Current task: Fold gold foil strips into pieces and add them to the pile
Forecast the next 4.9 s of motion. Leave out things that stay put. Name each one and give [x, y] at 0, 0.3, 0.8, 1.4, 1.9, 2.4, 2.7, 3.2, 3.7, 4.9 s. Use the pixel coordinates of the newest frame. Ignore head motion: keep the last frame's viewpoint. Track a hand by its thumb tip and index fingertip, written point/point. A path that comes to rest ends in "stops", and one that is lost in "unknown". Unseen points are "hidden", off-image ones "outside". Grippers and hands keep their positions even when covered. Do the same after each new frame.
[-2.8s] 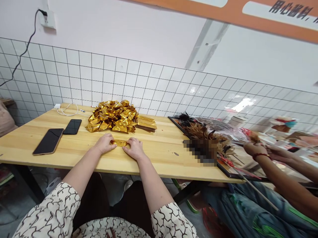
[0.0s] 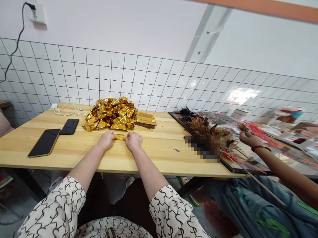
left hand: [111, 139]/[118, 140] [112, 139]/[118, 140] [117, 141]/[120, 142] [111, 138]/[111, 143] [122, 146]/[122, 139] [124, 147]/[124, 136] [122, 147]/[121, 136] [121, 146]/[116, 136] stops
right hand: [125, 137]/[125, 136] [121, 141]/[115, 140] [126, 141]/[120, 142] [130, 140]/[124, 141] [131, 140]/[126, 141] [116, 141]/[116, 135] [117, 140]/[118, 135] [120, 141]/[122, 135] [115, 140]/[116, 135] [120, 140]/[121, 135]

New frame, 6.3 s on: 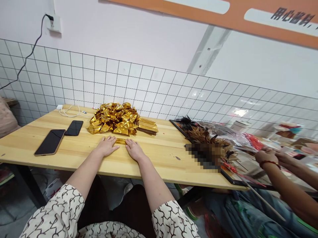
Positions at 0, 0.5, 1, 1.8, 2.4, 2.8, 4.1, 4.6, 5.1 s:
left hand: [119, 146]/[118, 139] [113, 141]/[115, 141] [119, 144]/[119, 139] [125, 149]/[121, 140] [127, 148]/[123, 139] [127, 149]/[124, 140] [123, 148]/[119, 139] [122, 146]/[118, 139] [117, 144]/[116, 137]

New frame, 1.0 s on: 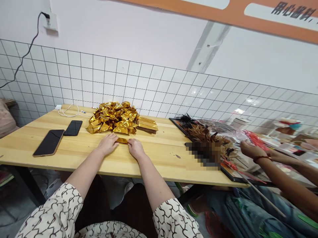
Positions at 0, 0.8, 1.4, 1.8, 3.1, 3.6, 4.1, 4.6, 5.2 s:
left hand: [118, 144]/[119, 138] [125, 148]/[121, 139] [127, 147]/[122, 139] [127, 148]/[124, 139] [123, 147]/[119, 138] [122, 145]/[118, 138] [116, 143]/[115, 136] [114, 142]/[116, 142] [113, 139]/[114, 141]
right hand: [128, 143]/[124, 142] [120, 144]/[120, 138] [121, 144]/[122, 138] [122, 144]/[123, 139] [125, 145]/[127, 138] [120, 144]/[121, 138] [121, 143]/[121, 138] [125, 144]/[121, 140] [125, 142]/[122, 140]

